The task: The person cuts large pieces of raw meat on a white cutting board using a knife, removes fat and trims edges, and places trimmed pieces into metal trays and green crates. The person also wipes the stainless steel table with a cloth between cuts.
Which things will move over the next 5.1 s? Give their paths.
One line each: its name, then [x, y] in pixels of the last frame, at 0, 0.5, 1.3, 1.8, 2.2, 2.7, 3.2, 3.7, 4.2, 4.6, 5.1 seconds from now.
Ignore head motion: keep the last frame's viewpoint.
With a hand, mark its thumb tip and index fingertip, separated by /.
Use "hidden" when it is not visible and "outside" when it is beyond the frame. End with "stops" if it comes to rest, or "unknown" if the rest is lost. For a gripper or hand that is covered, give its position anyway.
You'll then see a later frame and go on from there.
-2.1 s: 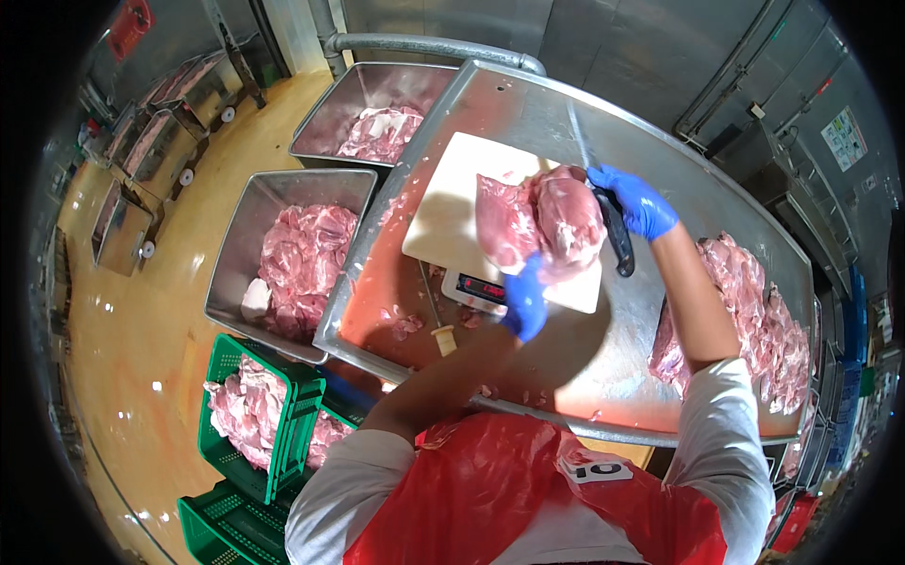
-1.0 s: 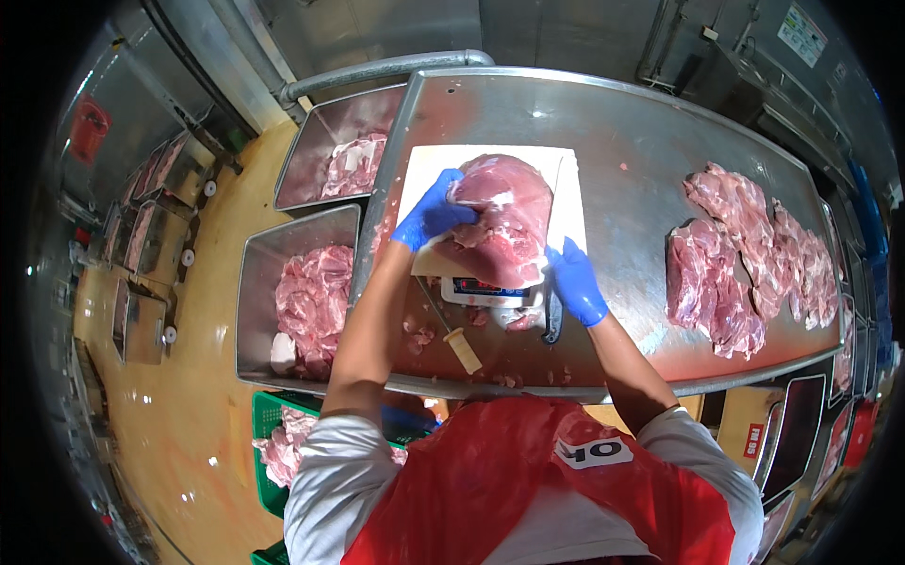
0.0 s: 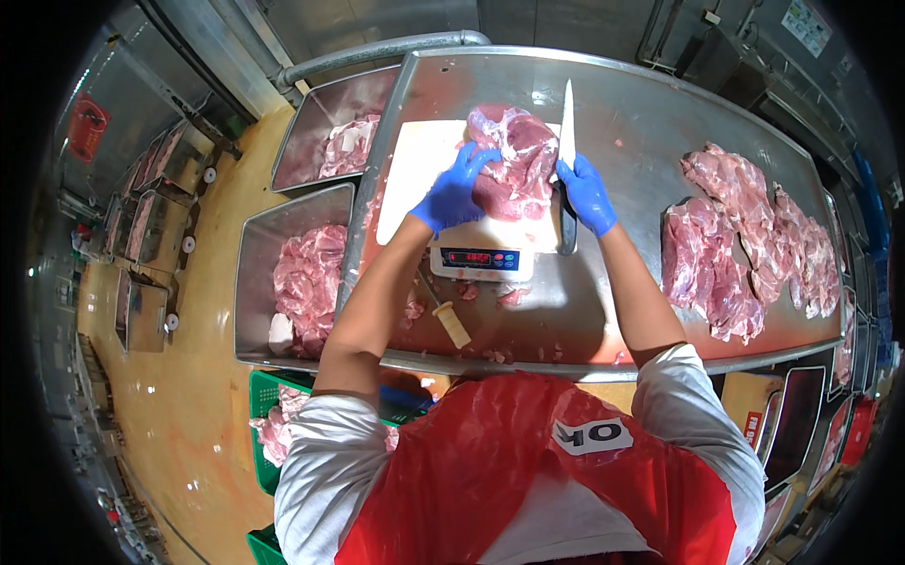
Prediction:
long knife with black handle: [567, 158] [494, 211] [523, 241] [568, 316] [586, 283] [608, 273] [559, 166] [506, 266] [511, 167] [429, 159] [589, 322]
large cut of raw meat: [511, 161] [505, 168] [488, 172] [484, 169] [486, 168] [520, 179] [513, 180] [505, 170] [494, 156] [496, 173] [496, 173]
small lean meat trimming: hidden hidden [477, 225] [345, 171] hidden hidden hidden hidden hidden hidden hidden
fatty meat trimming: hidden hidden hidden hidden hidden hidden [538, 156] [577, 159] [597, 159] [612, 205] [316, 78]
left hand: [488, 209]/[502, 161] [465, 218]/[462, 195] [464, 232]/[463, 218] [340, 174]/[336, 170] [447, 176]/[445, 141] [545, 174]/[565, 155] [533, 148]/[535, 134] [583, 156]/[578, 147] [599, 144]/[592, 136] [599, 179]/[596, 148] [315, 72]/[322, 61]
right hand: [561, 164]/[557, 163] [505, 229]/[504, 236] [541, 266]/[542, 253] [556, 335]/[562, 337] [574, 303]/[579, 307] [595, 282]/[592, 286] [548, 178]/[540, 180] [509, 209]/[518, 193] [493, 172]/[492, 173] [417, 169]/[419, 183] [579, 330]/[575, 334]

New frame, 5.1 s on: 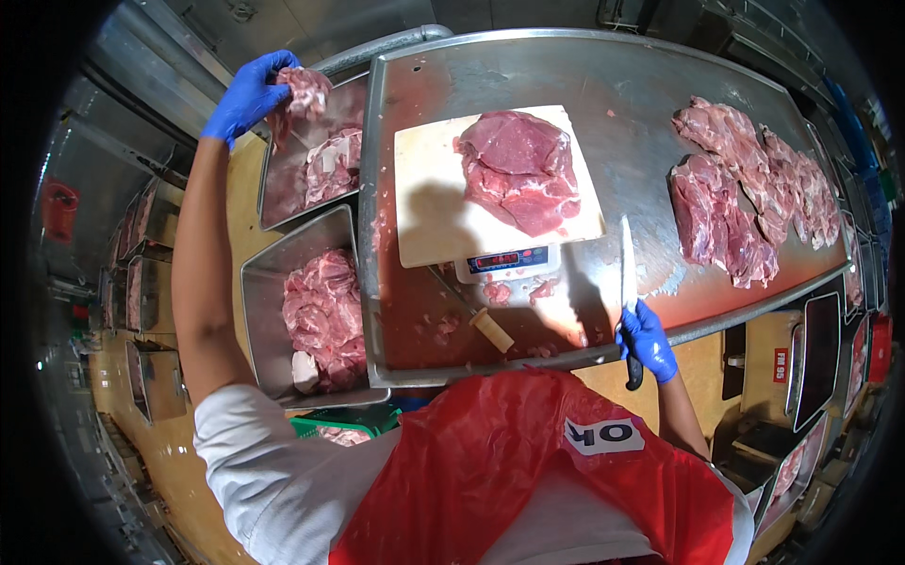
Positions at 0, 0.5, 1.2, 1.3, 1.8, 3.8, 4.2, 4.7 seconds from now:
long knife with black handle: [629, 299] [606, 174] [616, 234] [610, 238] [516, 211] [633, 254] [631, 158] [548, 116]
left hand: [297, 93]/[303, 80] [509, 120]/[492, 112] [497, 148]/[506, 136] [487, 179]/[484, 167] [512, 236]/[506, 232] [286, 152]/[273, 135] [478, 146]/[458, 137] [524, 165]/[495, 135]
right hand: [622, 309]/[618, 314] [601, 180]/[589, 185] [602, 248]/[595, 249] [603, 251]/[604, 252] [536, 229]/[538, 219] [627, 273]/[628, 280] [623, 163]/[617, 169] [545, 114]/[531, 120]

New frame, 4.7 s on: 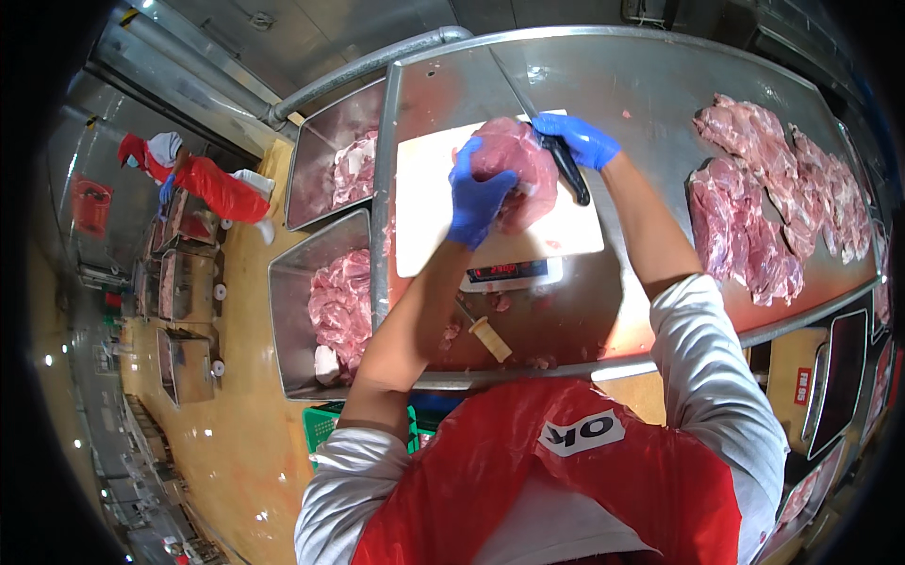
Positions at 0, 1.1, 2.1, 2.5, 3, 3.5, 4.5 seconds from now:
long knife with black handle: [539, 123] [512, 241] [546, 192] [486, 187] [509, 234] [476, 197] [536, 248]
large cut of raw meat: [509, 172] [492, 171] [498, 169] [492, 168] [481, 173] stops
long strip of meat: hidden hidden hidden [449, 171] [393, 186] [286, 157] hidden
left hand: [511, 178]/[484, 146] [462, 165]/[452, 169] [483, 166]/[469, 153] [458, 169]/[451, 174] [382, 183]/[388, 180] [280, 161]/[283, 159] [435, 224]/[431, 226]
right hand: [535, 121]/[522, 128] [500, 231]/[512, 236] [535, 204]/[540, 208] [491, 203]/[501, 195] [517, 240]/[526, 236] [489, 219]/[493, 208] [557, 268]/[560, 257]

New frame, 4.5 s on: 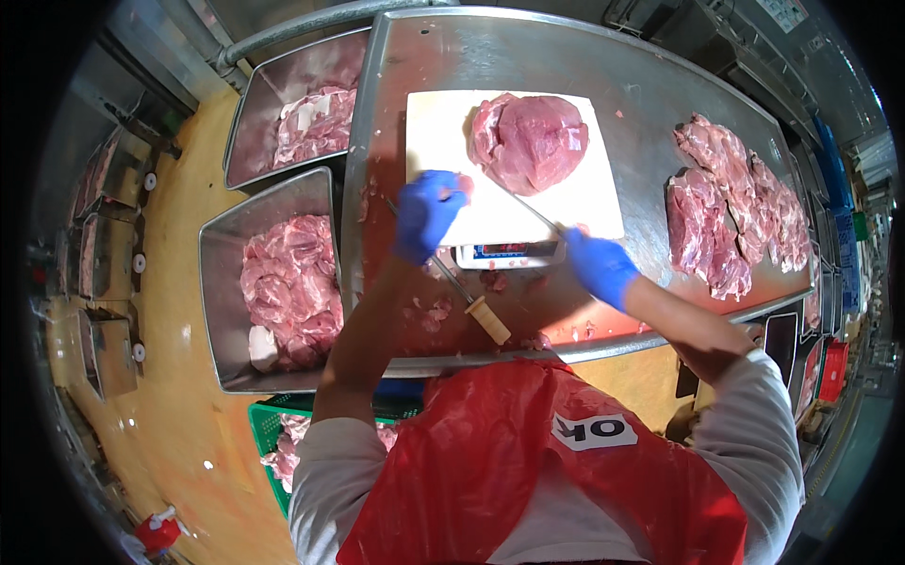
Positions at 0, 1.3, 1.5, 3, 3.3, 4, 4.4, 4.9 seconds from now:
long knife with black handle: [552, 227] [589, 229] [616, 200] [601, 200] [485, 182] [525, 203] [512, 212] [613, 210]
large cut of raw meat: [530, 143] [508, 165] stops
reddish meat offcut: hidden hidden hidden hidden hidden [492, 214] [471, 222] [411, 250]
left hand: [455, 188]/[450, 189] [478, 114]/[476, 77] [459, 170]/[434, 136] [506, 221]/[497, 208] [498, 227]/[492, 212] [496, 222]/[486, 218] [477, 239]/[465, 239] [396, 243]/[387, 253]
right hand: [574, 249]/[573, 239] [585, 204]/[571, 205] [609, 213]/[603, 220] [615, 221]/[614, 210] [507, 197]/[508, 186] [552, 213]/[547, 204] [546, 223]/[541, 209] [635, 220]/[627, 209]

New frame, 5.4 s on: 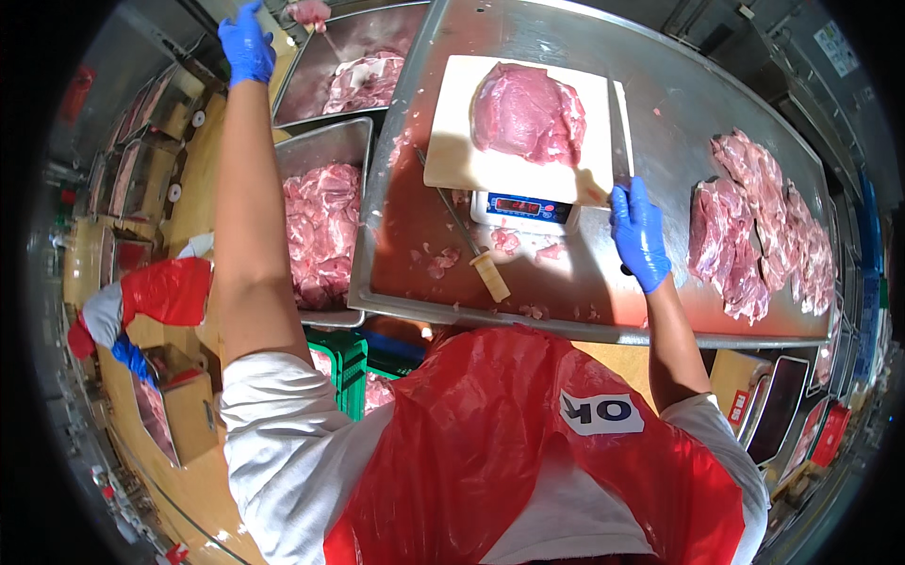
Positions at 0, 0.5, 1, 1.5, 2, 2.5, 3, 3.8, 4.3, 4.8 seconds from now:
long knife with black handle: [621, 172] [648, 233] [542, 102] [522, 136] [597, 188] [654, 169] [579, 107] [610, 159] [519, 100] [593, 226]
large cut of raw meat: [527, 114] [542, 116] [544, 114] [544, 108] [539, 121] [539, 121] [540, 117] [533, 121] [535, 116] [529, 126]
thin slice of meat: hidden hidden [508, 110] [508, 97] [397, 58] hidden hidden hidden hidden hidden
left hand: [280, 6]/[284, 3] [507, 106]/[500, 93] [518, 88]/[506, 94] [516, 76]/[508, 84] [389, 25]/[408, 19] [429, 42]/[423, 32] [538, 123]/[529, 69] [484, 109]/[495, 93] [490, 116]/[487, 111] [459, 130]/[457, 125]
right hand: [618, 197]/[622, 199] [640, 244]/[638, 253] [532, 104]/[525, 123] [511, 132]/[516, 150] [600, 209]/[597, 216] [649, 166]/[637, 169] [575, 104]/[562, 114] [604, 165]/[602, 174] [521, 115]/[529, 112] [598, 244]/[606, 228]

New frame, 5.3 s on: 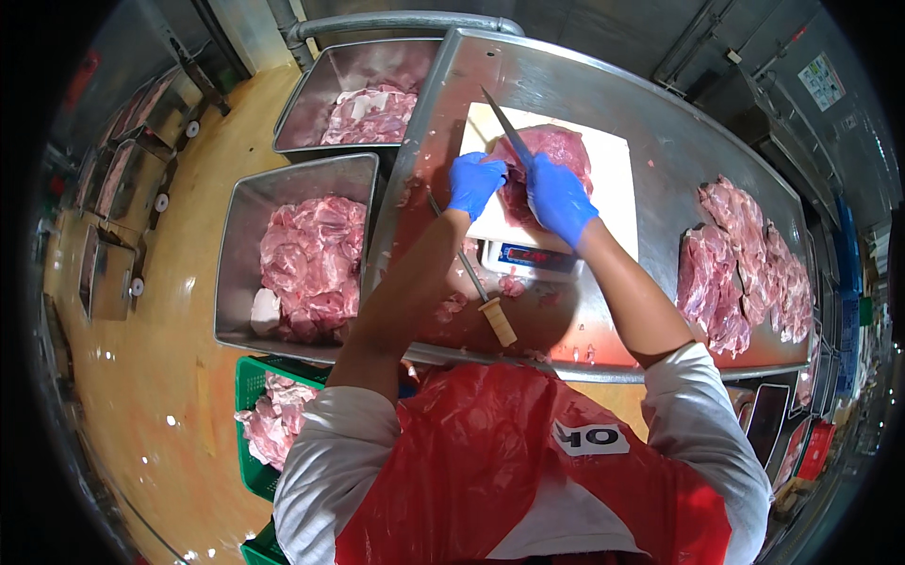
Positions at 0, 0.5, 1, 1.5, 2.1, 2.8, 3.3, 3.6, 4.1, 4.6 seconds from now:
long knife with black handle: [526, 160] [519, 148] [586, 267] [517, 178] [590, 254] [532, 215] [598, 280] [546, 208] [657, 248] [616, 256]
small flat meat trimming: hidden hidden hidden hidden hidden [520, 218] [463, 209] [436, 224] [353, 83] hidden
left hand: [498, 163]/[498, 164] [497, 161]/[497, 159] [454, 194]/[448, 181] [502, 188]/[492, 197] [504, 228]/[504, 204] [516, 228]/[510, 221] [450, 208]/[449, 206] [421, 213]/[427, 211] [364, 46]/[348, 33] [550, 163]/[558, 121]
right hand: [530, 180]/[536, 176] [519, 161]/[525, 160] [599, 279]/[601, 270] [527, 198]/[532, 190] [601, 271]/[606, 264] [550, 237]/[552, 227] [612, 302]/[611, 290] [551, 226]/[556, 223] [649, 256]/[644, 264] [610, 258]/[604, 267]

